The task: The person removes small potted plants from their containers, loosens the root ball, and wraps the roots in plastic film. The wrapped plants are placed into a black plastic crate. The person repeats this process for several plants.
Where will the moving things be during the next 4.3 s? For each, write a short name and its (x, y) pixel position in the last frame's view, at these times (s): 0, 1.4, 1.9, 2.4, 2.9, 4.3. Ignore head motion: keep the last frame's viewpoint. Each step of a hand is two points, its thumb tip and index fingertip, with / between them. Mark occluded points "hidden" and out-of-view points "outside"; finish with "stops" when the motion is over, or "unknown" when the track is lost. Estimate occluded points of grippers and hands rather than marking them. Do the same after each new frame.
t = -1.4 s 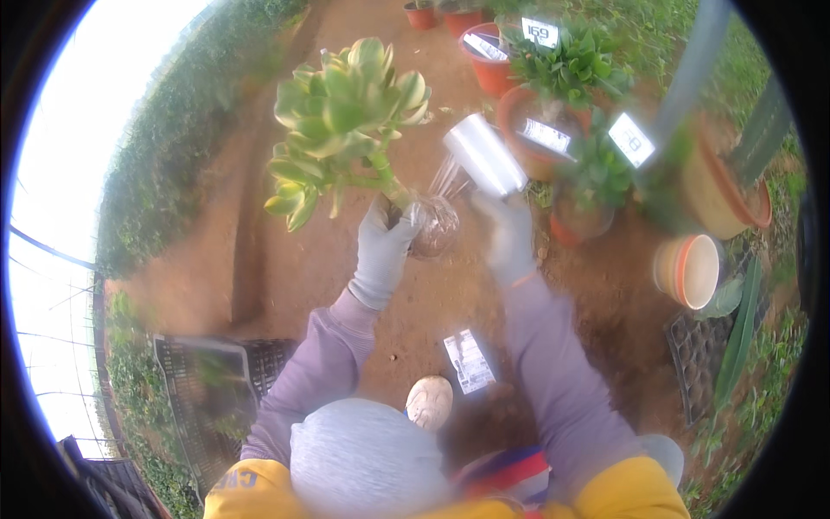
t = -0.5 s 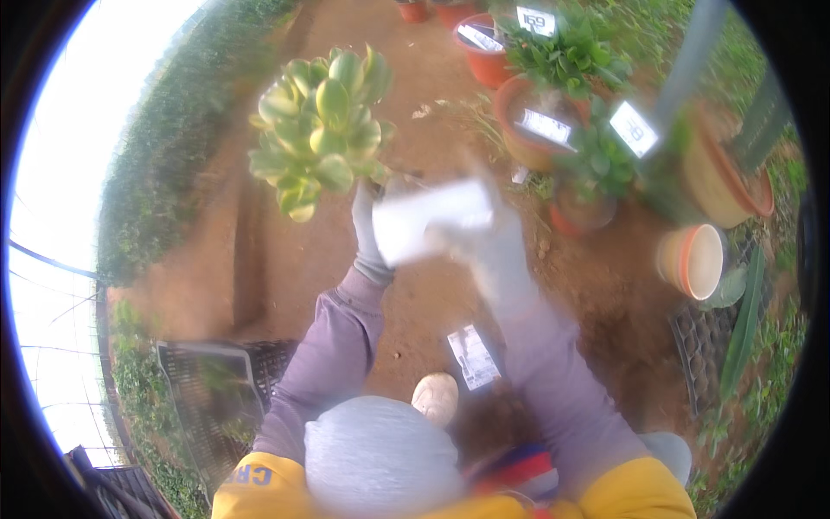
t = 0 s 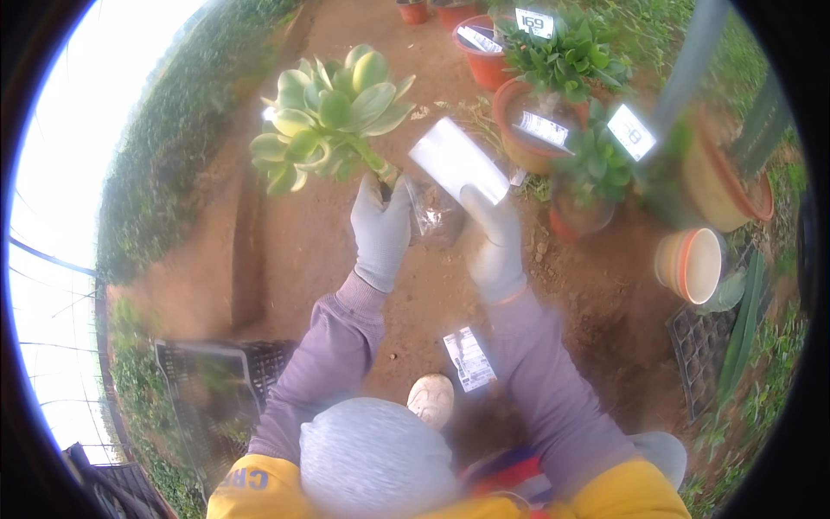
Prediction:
variegated succulent with wrapped roots: (353, 136) (371, 129) (400, 128) (407, 174) (354, 237) (217, 488)
roll of plastic film: (458, 162) (453, 177) (461, 188) (512, 270) (532, 306) (532, 306)
white printed label: (468, 359) (468, 359) (468, 359) (468, 359) (455, 356) (215, 468)
left hand: (406, 185)/(401, 184) (417, 191)/(422, 195) (438, 215)/(437, 190) (385, 226)/(423, 214) (374, 292)/(386, 272) (234, 460)/(225, 460)
right hand: (470, 186)/(466, 165) (450, 212)/(453, 184) (443, 224)/(463, 168) (497, 214)/(499, 206) (467, 363)/(484, 354) (448, 305)/(451, 302)

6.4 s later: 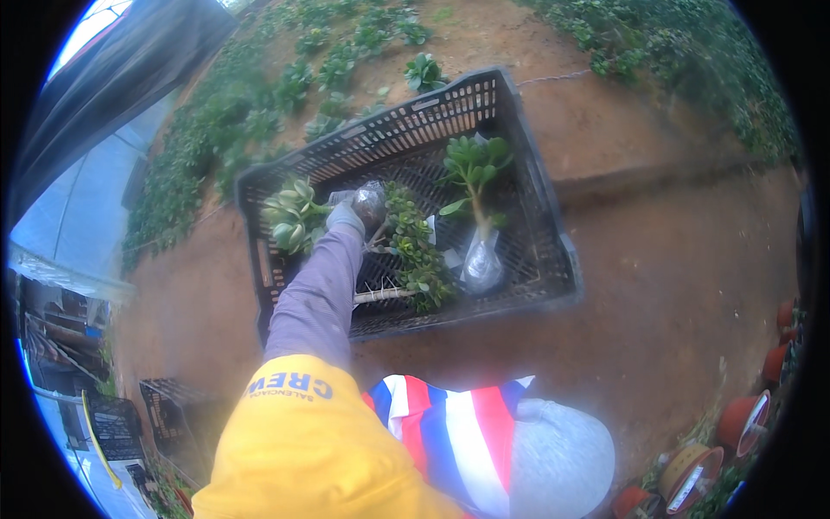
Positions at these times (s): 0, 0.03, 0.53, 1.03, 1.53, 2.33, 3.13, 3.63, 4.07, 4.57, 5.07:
variegated succulent with wrapped roots: (314, 211) (314, 212) (313, 207) (316, 205) (330, 204) (314, 213) (314, 213) (319, 208) hidden hidden hidden
white printed label: (341, 199) (342, 198) (344, 208) (345, 215) (346, 209) (347, 199) (343, 188) (345, 191) hidden hidden hidden
left hand: (335, 197)/(341, 203) (334, 197)/(341, 203) (331, 200)/(347, 217) (329, 197)/(328, 196) (340, 196)/(339, 193) (344, 228)/(343, 224) (351, 232)/(352, 230) (354, 220)/(350, 222) (409, 181)/(418, 174) (637, 446)/(639, 450) (558, 441)/(553, 442)

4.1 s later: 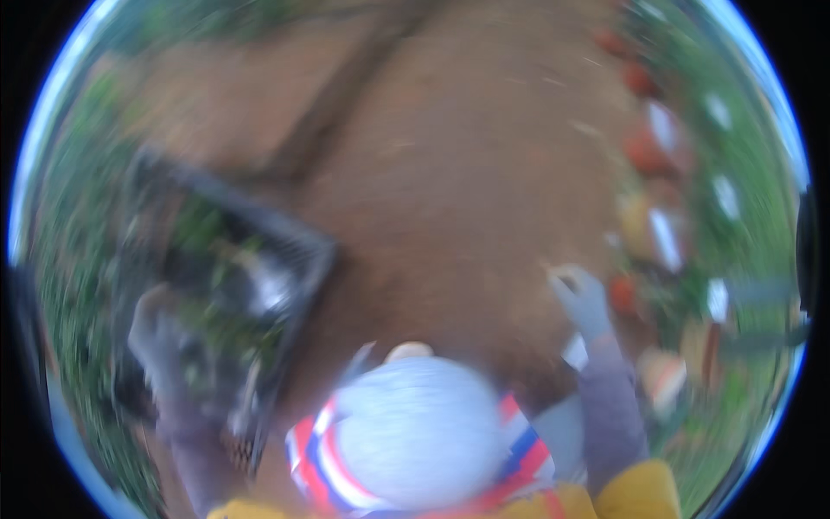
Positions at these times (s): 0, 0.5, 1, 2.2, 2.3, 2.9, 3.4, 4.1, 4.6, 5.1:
left hand: (163, 304)/(165, 291) (562, 287)/(570, 286) (503, 327)/(501, 331) (513, 459)/(521, 446) (520, 461)/(530, 442) (346, 256)/(358, 225) (288, 355)/(300, 320) outside outside outside
right hand: (554, 284)/(555, 280) (578, 389)/(580, 380) (463, 489)/(468, 493) (403, 505)/(407, 508) (365, 501)/(370, 505) outside outside unknown

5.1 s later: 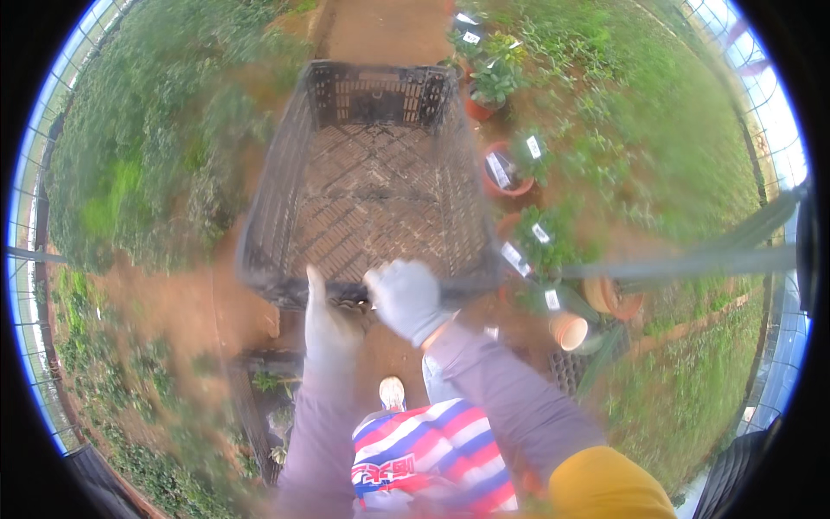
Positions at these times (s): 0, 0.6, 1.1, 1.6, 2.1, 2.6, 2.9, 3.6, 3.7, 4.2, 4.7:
empty black plastic crate: (372, 182) (369, 139) (366, 160) (355, 157) (441, 165) stops
jade plant tagged 168 in small red pot: (538, 298) (538, 298) (538, 298) (538, 298) (538, 298) (530, 294) (520, 292) (515, 312) (513, 313) (520, 316) (520, 311)
left hand: (327, 294)/(337, 289) (333, 215)/(337, 212) (321, 221)/(330, 222) (295, 205)/(305, 215) (431, 220)/(425, 228) (512, 288)/(517, 286) (500, 299)/(505, 297) (506, 332)/(513, 323) (503, 335)/(506, 324) (505, 332)/(509, 323) (510, 330)/(510, 330)
right hand: (372, 289)/(379, 285) (447, 270)/(447, 261) (464, 353)/(467, 355) (459, 327)/(459, 328) (483, 361)/(484, 363) (510, 303)/(512, 301) (518, 313)/(520, 308) (508, 362)/(503, 360) (504, 365)/(499, 362) (512, 362)/(506, 357) (514, 352)/(507, 353)

